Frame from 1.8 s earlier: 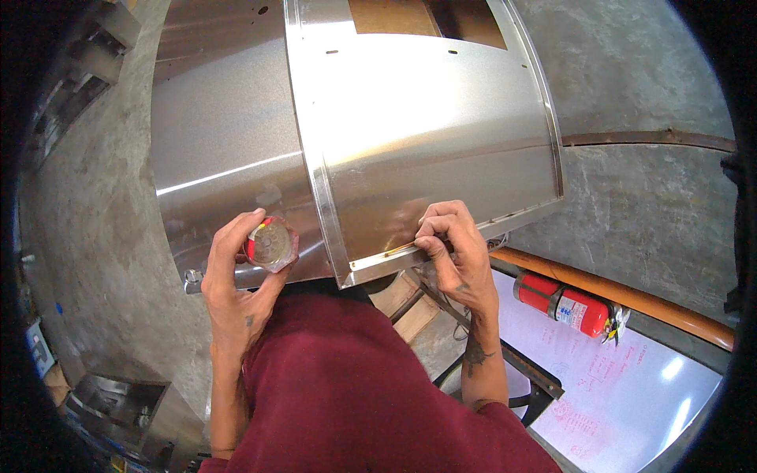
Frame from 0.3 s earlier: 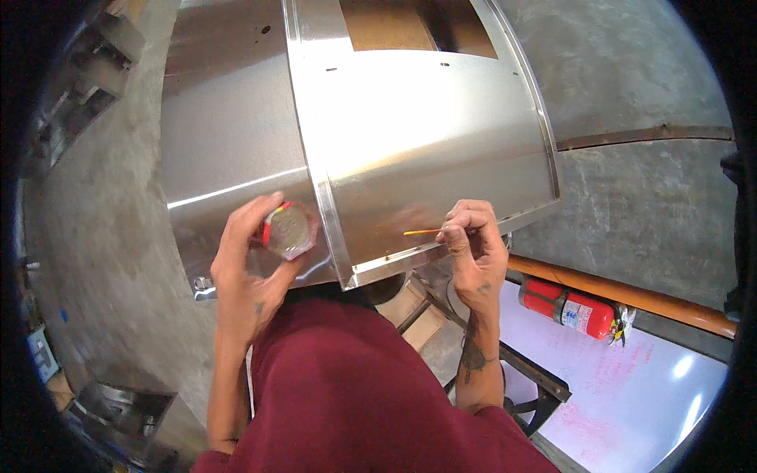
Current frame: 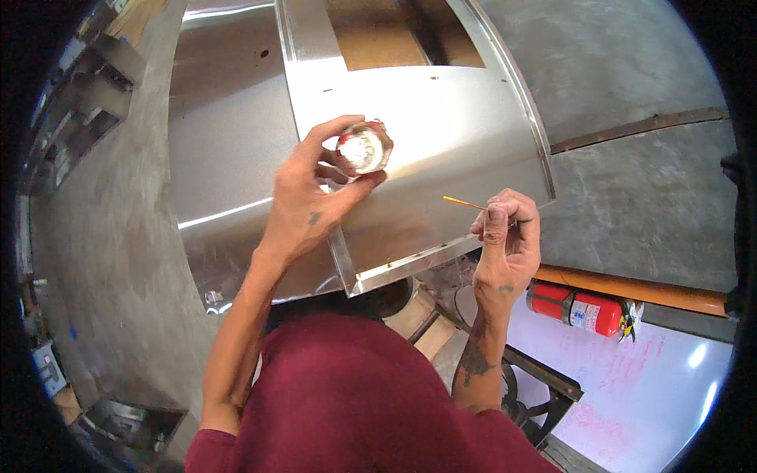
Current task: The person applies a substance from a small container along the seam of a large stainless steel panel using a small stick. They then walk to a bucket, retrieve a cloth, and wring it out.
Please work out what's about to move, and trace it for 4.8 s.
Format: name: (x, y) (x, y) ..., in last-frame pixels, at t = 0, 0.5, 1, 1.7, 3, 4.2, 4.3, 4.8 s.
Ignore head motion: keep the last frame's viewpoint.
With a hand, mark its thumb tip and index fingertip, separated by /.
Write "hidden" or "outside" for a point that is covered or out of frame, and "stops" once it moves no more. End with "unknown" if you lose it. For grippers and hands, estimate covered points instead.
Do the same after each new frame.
small cut red can: (364, 149) (393, 155) stops
thin applicator stick: (467, 203) (420, 159) (439, 164) (430, 251) (440, 248) (467, 198) (470, 212) (453, 242)
left hand: (376, 185)/(359, 125) (400, 178)/(395, 131) (399, 181)/(394, 131) (398, 177)/(392, 126) stops
right hand: (486, 208)/(488, 209) (431, 170)/(441, 161) (454, 172)/(462, 172) (450, 242)/(452, 238) (458, 237)/(462, 236) (489, 193)/(492, 197) (489, 207)/(492, 208) (469, 232)/(474, 229)

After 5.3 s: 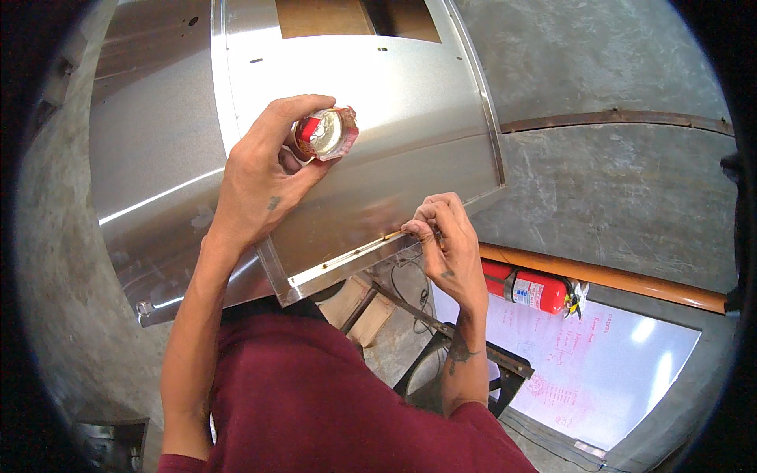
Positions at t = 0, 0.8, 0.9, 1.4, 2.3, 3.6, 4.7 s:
thin applicator stick: (394, 234) (394, 236) (402, 234) (417, 221) (416, 223) (409, 169) (429, 213)
right hand: (413, 223)/(420, 219) (415, 227)/(419, 222) (426, 225)/(429, 223) (438, 213)/(440, 212) (435, 215)/(440, 215) (434, 173)/(436, 173) (450, 207)/(450, 208)

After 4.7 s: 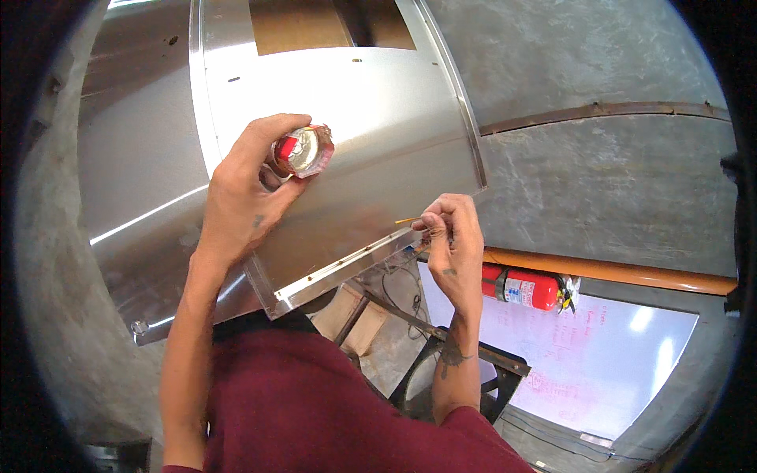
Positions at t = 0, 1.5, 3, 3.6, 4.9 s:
thin applicator stick: (409, 220) (400, 231) (392, 175) (399, 230) (398, 232)
right hand: (430, 213)/(430, 214) (417, 224)/(420, 221) (416, 175)/(417, 176) (419, 220)/(424, 219) (419, 223)/(422, 221)

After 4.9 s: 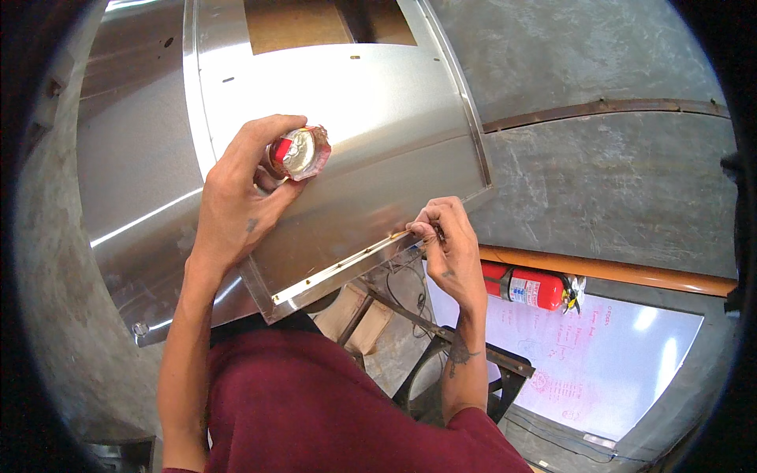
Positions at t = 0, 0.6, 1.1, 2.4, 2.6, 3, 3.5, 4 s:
thin applicator stick: (399, 233) (380, 181) (314, 149) (426, 219) stops
right hand: (421, 224)/(424, 222) (400, 187)/(410, 185) (332, 158)/(341, 146) (444, 210)/(449, 210) (441, 213)/(447, 211) stops

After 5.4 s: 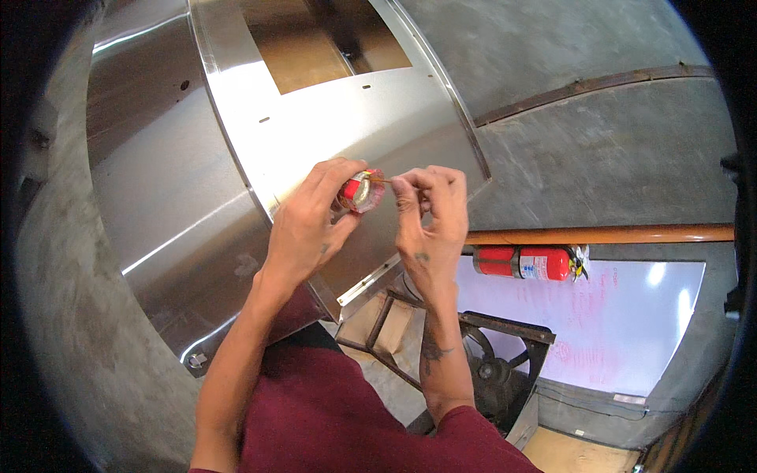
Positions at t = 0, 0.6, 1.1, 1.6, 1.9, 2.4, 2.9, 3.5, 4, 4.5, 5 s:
thin applicator stick: (381, 180) (461, 212) (445, 219) (442, 220) (443, 220) (443, 221) (444, 191) (363, 179) (473, 188) (459, 208) (458, 208)
right hand: (399, 186)/(406, 179) (477, 205)/(479, 208) (457, 209)/(464, 207) (454, 211)/(461, 207) (455, 211)/(461, 208) (455, 211)/(462, 208) (461, 191)/(466, 193) (379, 181)/(384, 174) (488, 183)/(488, 184) (473, 199)/(476, 199) (471, 201)/(475, 200)

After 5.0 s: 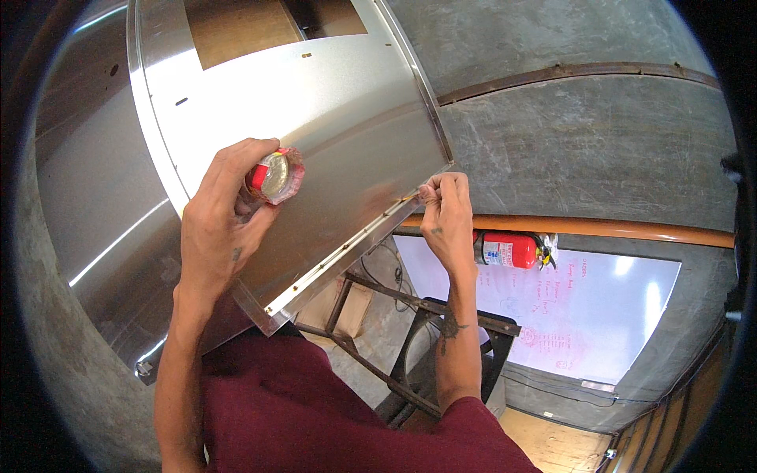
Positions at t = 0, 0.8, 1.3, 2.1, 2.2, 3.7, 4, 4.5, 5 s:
thin applicator stick: (412, 196) (410, 197) (411, 196) (287, 173) (286, 174) (423, 187) stops
right hand: (427, 188)/(431, 187) (427, 188)/(430, 187) (433, 187)/(437, 186) (304, 177)/(313, 168) (303, 178)/(313, 168) (436, 177)/(442, 178) stops

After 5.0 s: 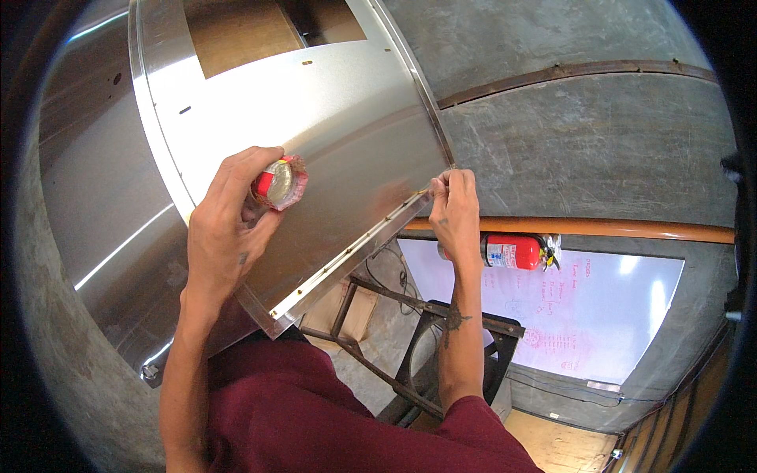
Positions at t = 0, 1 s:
thin applicator stick: (425, 190) (294, 174)
right hand: (437, 181)/(443, 181) (310, 180)/(321, 167)

